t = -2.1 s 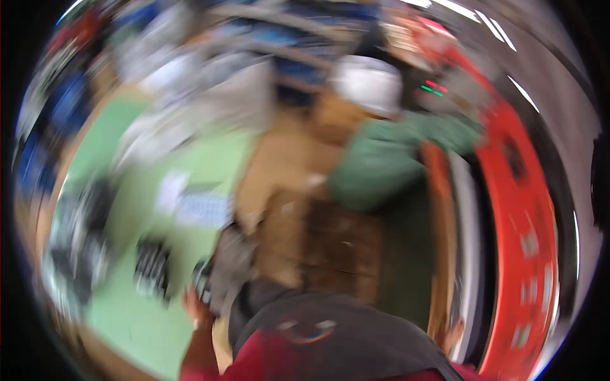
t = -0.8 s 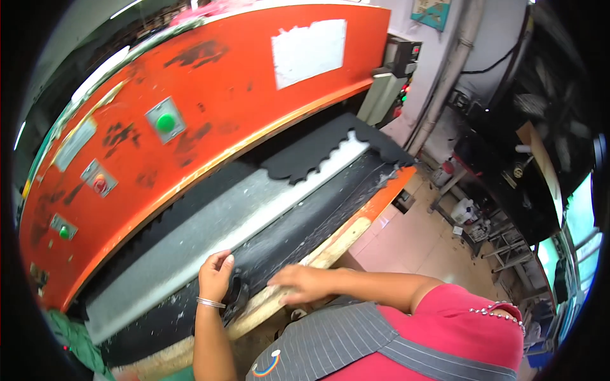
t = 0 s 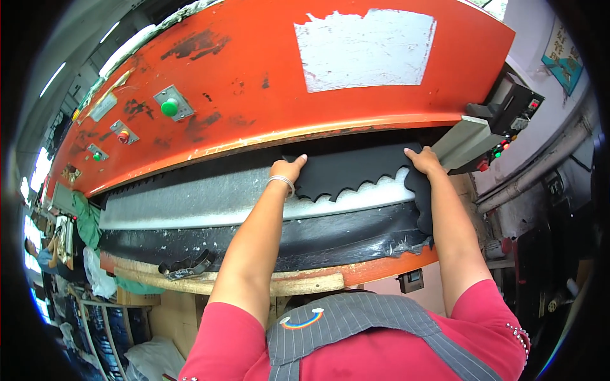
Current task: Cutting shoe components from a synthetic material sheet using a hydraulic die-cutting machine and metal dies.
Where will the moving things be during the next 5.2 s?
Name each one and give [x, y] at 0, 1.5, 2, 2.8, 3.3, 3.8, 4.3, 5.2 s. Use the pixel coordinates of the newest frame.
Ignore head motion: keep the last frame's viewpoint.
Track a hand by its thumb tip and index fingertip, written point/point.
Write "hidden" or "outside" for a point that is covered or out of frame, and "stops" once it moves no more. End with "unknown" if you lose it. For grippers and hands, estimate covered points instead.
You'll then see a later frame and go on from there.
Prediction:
curved metal cutting die: [188, 266] [188, 266] [188, 266] [188, 266] [188, 266] [188, 266] [186, 271] [139, 252]
black synthetic sheet with scalloped edge: [355, 171] [348, 175] [340, 177] [338, 178] [340, 167] stops
left hand: [302, 157]/[291, 170] [277, 184]/[260, 182] [266, 181]/[252, 183] [262, 187]/[247, 188] [263, 223]/[245, 207] [218, 278]/[191, 254] [224, 272]/[201, 254] [144, 249]/[162, 226]
right hand: [405, 151]/[425, 150] [513, 149]/[519, 140] [520, 116]/[529, 103] [524, 122]/[525, 107] [530, 115]/[531, 101] outside [110, 62]/[132, 20] [191, 236]/[199, 226]

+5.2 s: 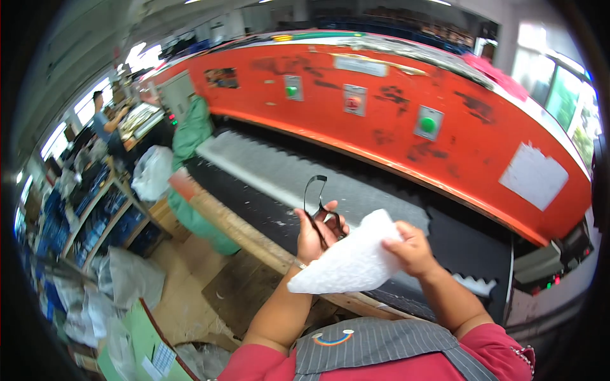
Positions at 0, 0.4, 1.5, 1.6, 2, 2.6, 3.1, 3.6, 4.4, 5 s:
curved metal cutting die: [322, 212] [372, 282] [364, 250] [382, 248] [423, 257] [440, 257] [447, 232] stops
black synthetic sheet with scalloped edge: [462, 246] [462, 246] [462, 246] [462, 246] [462, 246] [462, 251] [472, 251] [473, 247] [473, 252] [474, 246]
white padding piece: [351, 259] [375, 217] hidden hidden hidden hidden hidden hidden hidden hidden
left hand: [295, 210]/[335, 205] [350, 230]/[377, 232] [365, 246]/[363, 234] [382, 261]/[378, 237] [407, 266]/[424, 246] [418, 201]/[415, 193] [416, 204]/[417, 196] [425, 247]/[428, 231] [420, 226]/[409, 218] [425, 234]/[422, 226]
right hand: [389, 233]/[391, 229] [410, 215]/[407, 221] [566, 117]/[560, 109] [554, 114]/[550, 110] [419, 288]/[434, 255] [437, 297]/[454, 286] [439, 257]/[452, 242] [436, 261]/[447, 244] [504, 263]/[512, 266] [458, 258]/[472, 236]

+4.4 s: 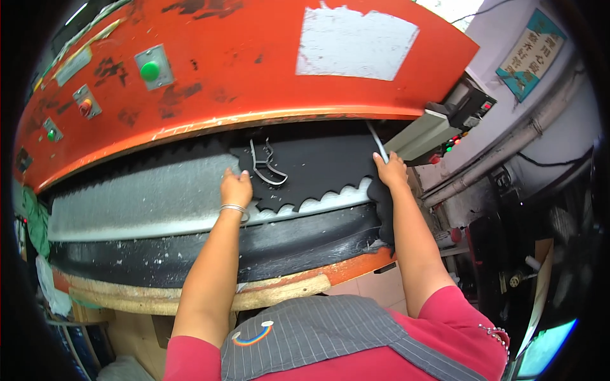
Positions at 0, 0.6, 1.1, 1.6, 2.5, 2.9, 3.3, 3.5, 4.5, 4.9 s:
curved metal cutting die: [265, 162] [265, 162] [262, 170] [262, 165] [259, 173] stops
left hand: [243, 172]/[228, 169] [249, 178]/[243, 172] [252, 189]/[253, 173] [252, 186]/[254, 169] [219, 179]/[215, 165] [84, 127]/[73, 126] unknown
right hand: [373, 155]/[388, 152] [305, 182]/[309, 148] [276, 205]/[270, 188] unknown

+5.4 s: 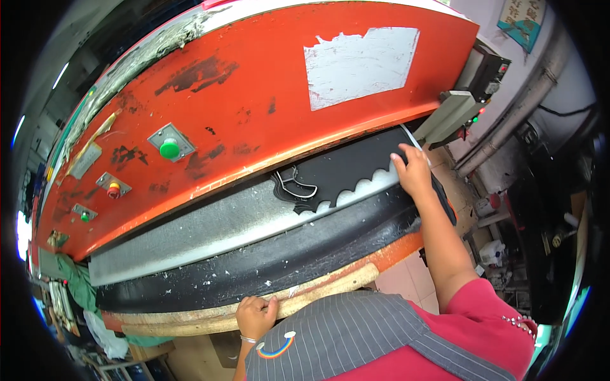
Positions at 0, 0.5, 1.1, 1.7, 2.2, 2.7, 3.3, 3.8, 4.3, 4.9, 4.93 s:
curved metal cutting die: [294, 185] [295, 200] [296, 196] [296, 202] [346, 207] [371, 190] [368, 188] stops
curved black shoe cutout: hidden hidden hidden hidden [304, 213] [296, 203] [296, 207] [297, 199] [294, 206] [286, 204] [284, 203]
left hand: [273, 301]/[267, 309] [298, 300]/[291, 300] [304, 246]/[297, 230] [297, 223]/[291, 211] [307, 222]/[298, 208] [275, 189]/[270, 171] [279, 182]/[269, 175] [281, 176]/[272, 170] [287, 184]/[278, 179] [279, 186]/[267, 182] [279, 186]/[266, 181]
right hand: [388, 158]/[396, 148] [304, 241]/[317, 221] [312, 204]/[323, 190] [319, 238]/[317, 213] [382, 212]/[366, 201] [385, 226]/[385, 203] [375, 224]/[378, 206] stops

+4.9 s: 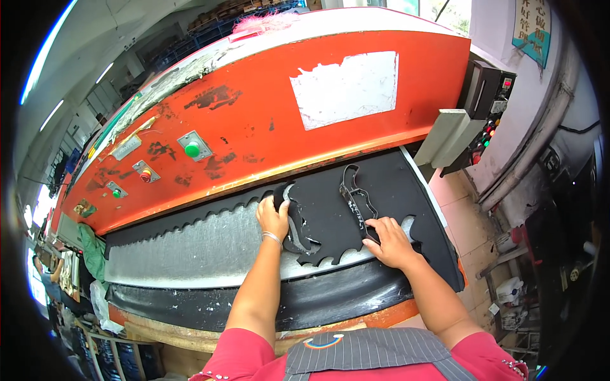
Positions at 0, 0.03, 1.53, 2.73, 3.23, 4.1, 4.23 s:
curved metal cutting die: [357, 203] [357, 204] [359, 208] [359, 208] [359, 208] [341, 215] [302, 263]
curved black shoe cutout: [291, 221] [290, 220] [273, 218] [292, 266] [288, 286] [245, 314] [245, 314]
left hand: [285, 204]/[276, 199] [286, 204]/[275, 199] [282, 217]/[278, 215] [302, 258]/[296, 254] [271, 275]/[280, 276] [299, 283]/[297, 270] [292, 273]/[304, 260]
right hand: [367, 243]/[369, 223] [367, 243]/[369, 223] [494, 112]/[498, 106] [454, 162]/[453, 153] [305, 302]/[303, 303] [351, 237]/[354, 213] [331, 289]/[326, 260]

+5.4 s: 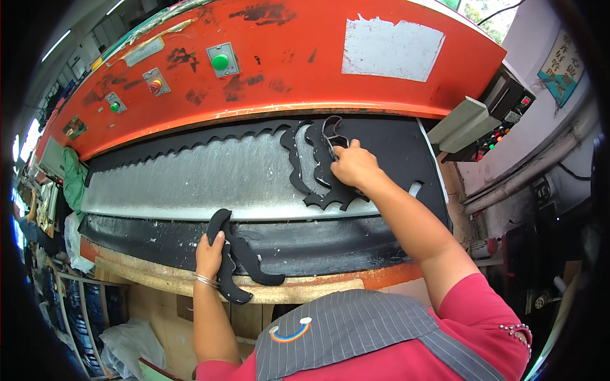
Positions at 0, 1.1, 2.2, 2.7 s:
left hand: [221, 233]/[218, 236] [293, 285]/[287, 264] [291, 295]/[295, 278] [289, 290]/[292, 271]
right hand: [339, 164]/[337, 150] [512, 127]/[521, 126] stops

